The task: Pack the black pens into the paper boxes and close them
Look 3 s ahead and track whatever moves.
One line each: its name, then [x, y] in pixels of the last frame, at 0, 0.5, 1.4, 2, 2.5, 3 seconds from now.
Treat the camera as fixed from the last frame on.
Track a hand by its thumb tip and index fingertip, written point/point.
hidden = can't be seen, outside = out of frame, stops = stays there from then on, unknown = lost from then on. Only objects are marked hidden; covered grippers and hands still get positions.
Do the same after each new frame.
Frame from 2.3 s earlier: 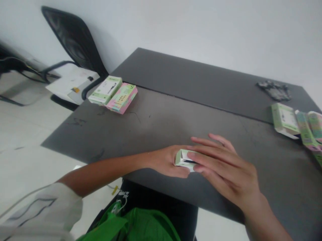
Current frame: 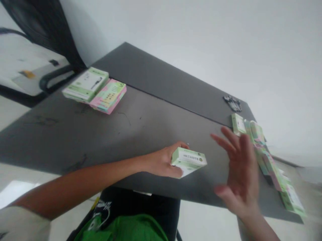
green and white paper pen box: [189, 163] [169, 133] [143, 115] [130, 105] [128, 105] [126, 103]
left hand: [185, 177]/[193, 155] [176, 120]/[178, 125] [169, 121]/[169, 122] [170, 130]/[172, 129] [173, 129]/[173, 127] [171, 132]/[172, 133]

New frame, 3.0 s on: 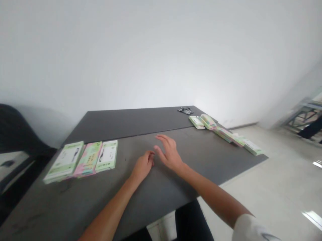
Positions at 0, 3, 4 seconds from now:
green and white paper pen box: [197, 122] [197, 122] [171, 126]
black pen: hidden [194, 112] [180, 122]
right hand: [156, 147]/[156, 137] [192, 114]/[196, 116] [175, 134]/[178, 127]

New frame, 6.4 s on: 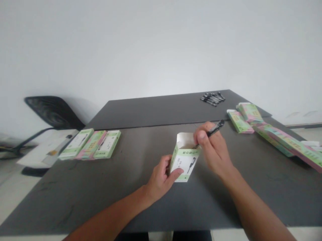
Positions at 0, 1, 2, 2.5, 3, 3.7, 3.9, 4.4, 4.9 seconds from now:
green and white paper pen box: [184, 161] [182, 157] [166, 155] [168, 152] [170, 149] [179, 151] [178, 151] [177, 153] [179, 154]
black pen: hidden hidden hidden hidden [199, 101] [210, 129] [196, 134] [181, 140] hidden
left hand: [180, 170]/[175, 159] [175, 170]/[169, 156] [161, 158]/[157, 151] unknown
right hand: [201, 133]/[197, 144] [220, 133]/[214, 121] [209, 109]/[212, 107] [205, 104]/[208, 101] [200, 104]/[200, 103] [196, 137]/[197, 134] [188, 142]/[189, 138] [179, 146]/[179, 144] [184, 155]/[191, 141]

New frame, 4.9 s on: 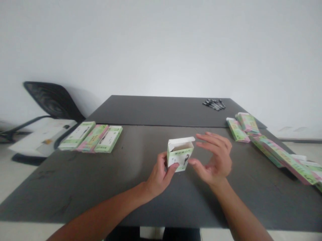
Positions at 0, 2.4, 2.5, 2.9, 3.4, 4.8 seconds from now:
green and white paper pen box: [180, 155] hidden hidden [167, 149] [173, 153] [179, 158]
black pen: hidden [204, 104] [203, 107] [224, 128] [189, 148] hidden
right hand: [189, 157]/[196, 145] [203, 107]/[203, 109] [202, 110]/[200, 112] [212, 132]/[212, 129] [179, 153]/[179, 150] unknown

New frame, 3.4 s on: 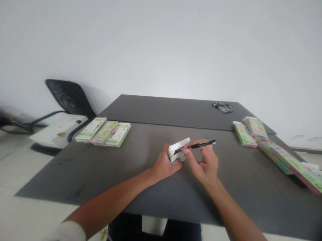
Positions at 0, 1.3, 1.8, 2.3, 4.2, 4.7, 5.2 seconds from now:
green and white paper pen box: [178, 151] [184, 157] [184, 154] [188, 157] hidden hidden [177, 150]
left hand: [180, 160]/[175, 149] [186, 168]/[179, 155] [186, 167]/[180, 154] [186, 170]/[182, 156] unknown

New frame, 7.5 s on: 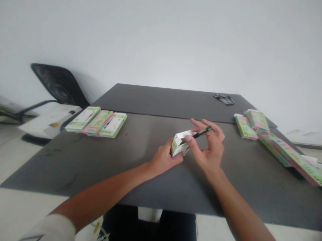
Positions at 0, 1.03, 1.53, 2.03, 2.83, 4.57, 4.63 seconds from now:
green and white paper pen box: [181, 145] [178, 143] [166, 138] [171, 143] [163, 169] hidden hidden
left hand: [181, 154]/[178, 143] [179, 159]/[179, 147] [172, 147]/[173, 139] [174, 153]/[170, 137] [172, 157]/[174, 140] unknown
right hand: [188, 136]/[192, 130] [216, 143]/[215, 124] [197, 139]/[192, 127] [177, 146]/[174, 144] [209, 123]/[203, 128] [218, 101]/[219, 103] [218, 101]/[219, 102]

